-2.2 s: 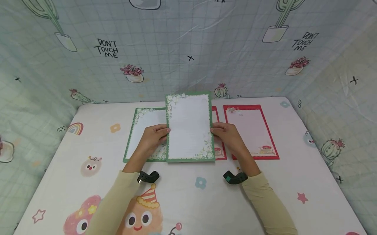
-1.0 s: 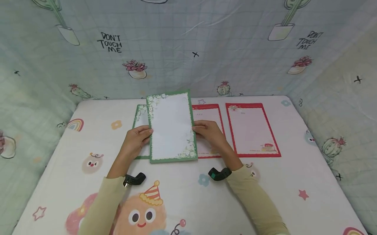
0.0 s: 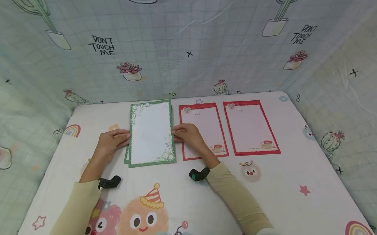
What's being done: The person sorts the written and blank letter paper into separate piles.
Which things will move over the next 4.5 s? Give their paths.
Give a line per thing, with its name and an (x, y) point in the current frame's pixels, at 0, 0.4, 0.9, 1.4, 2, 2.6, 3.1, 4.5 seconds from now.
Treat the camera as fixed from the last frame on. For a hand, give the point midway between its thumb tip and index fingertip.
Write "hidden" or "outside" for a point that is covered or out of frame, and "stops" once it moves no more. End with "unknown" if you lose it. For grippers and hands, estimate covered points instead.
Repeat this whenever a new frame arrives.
left hand: (128, 133) (125, 129) (127, 128) (127, 131) (124, 129) (139, 129) (167, 134) (181, 133)
right hand: (171, 131) (169, 127) (169, 128) (169, 129) (170, 128) (199, 127) (224, 127) (222, 131)

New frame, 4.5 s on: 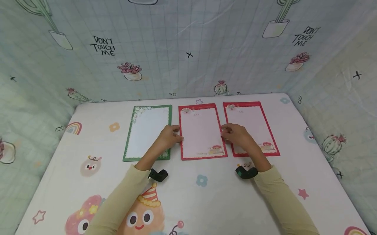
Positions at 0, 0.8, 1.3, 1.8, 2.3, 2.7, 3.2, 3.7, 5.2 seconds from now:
red-bordered letter paper: (202, 131) (203, 134) (205, 133) (207, 130) (213, 128) (219, 126) (225, 124) (235, 125) (251, 122)
left hand: (180, 133) (183, 131) (183, 130) (185, 131) (192, 132) (198, 130) (203, 129) (212, 129) (227, 124)
right hand: (221, 131) (220, 132) (224, 129) (227, 128) (233, 127) (240, 124) (247, 122) (255, 125) (272, 124)

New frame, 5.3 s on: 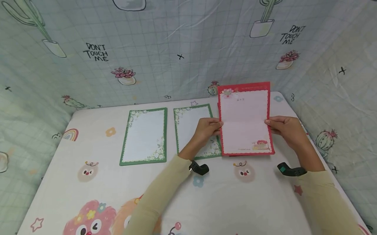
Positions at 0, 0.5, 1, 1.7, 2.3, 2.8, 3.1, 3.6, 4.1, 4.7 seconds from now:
left hand: (222, 123) (223, 122) (224, 128) (226, 128) (227, 128) (226, 128) (225, 127) (222, 127) (206, 122) (176, 128)
right hand: (265, 122) (264, 119) (263, 123) (264, 121) (265, 121) (265, 121) (263, 122) (264, 123) (262, 120) (235, 127)

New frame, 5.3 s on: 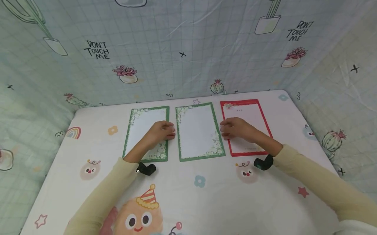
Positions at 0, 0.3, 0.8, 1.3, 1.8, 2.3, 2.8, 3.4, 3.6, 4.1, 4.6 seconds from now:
green-bordered letter paper: (199, 131) (197, 131) (197, 131) (196, 132) (188, 132) (179, 132) (173, 134) (163, 135) (160, 135) (154, 136) (151, 138)
left hand: (172, 127) (173, 127) (175, 128) (172, 127) (164, 127) (155, 128) (149, 130) (140, 132) (137, 133) (131, 133) (128, 135)
right hand: (220, 128) (218, 128) (215, 129) (214, 128) (209, 129) (201, 131) (194, 135) (185, 137) (182, 137) (177, 137) (173, 138)

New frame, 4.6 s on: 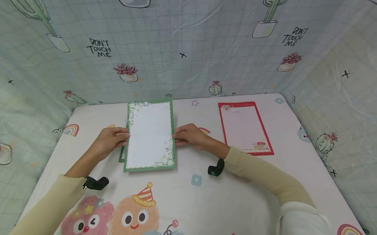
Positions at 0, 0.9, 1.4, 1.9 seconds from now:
left hand: (127, 133) (119, 130) (121, 129) (123, 128)
right hand: (171, 137) (164, 131) stops

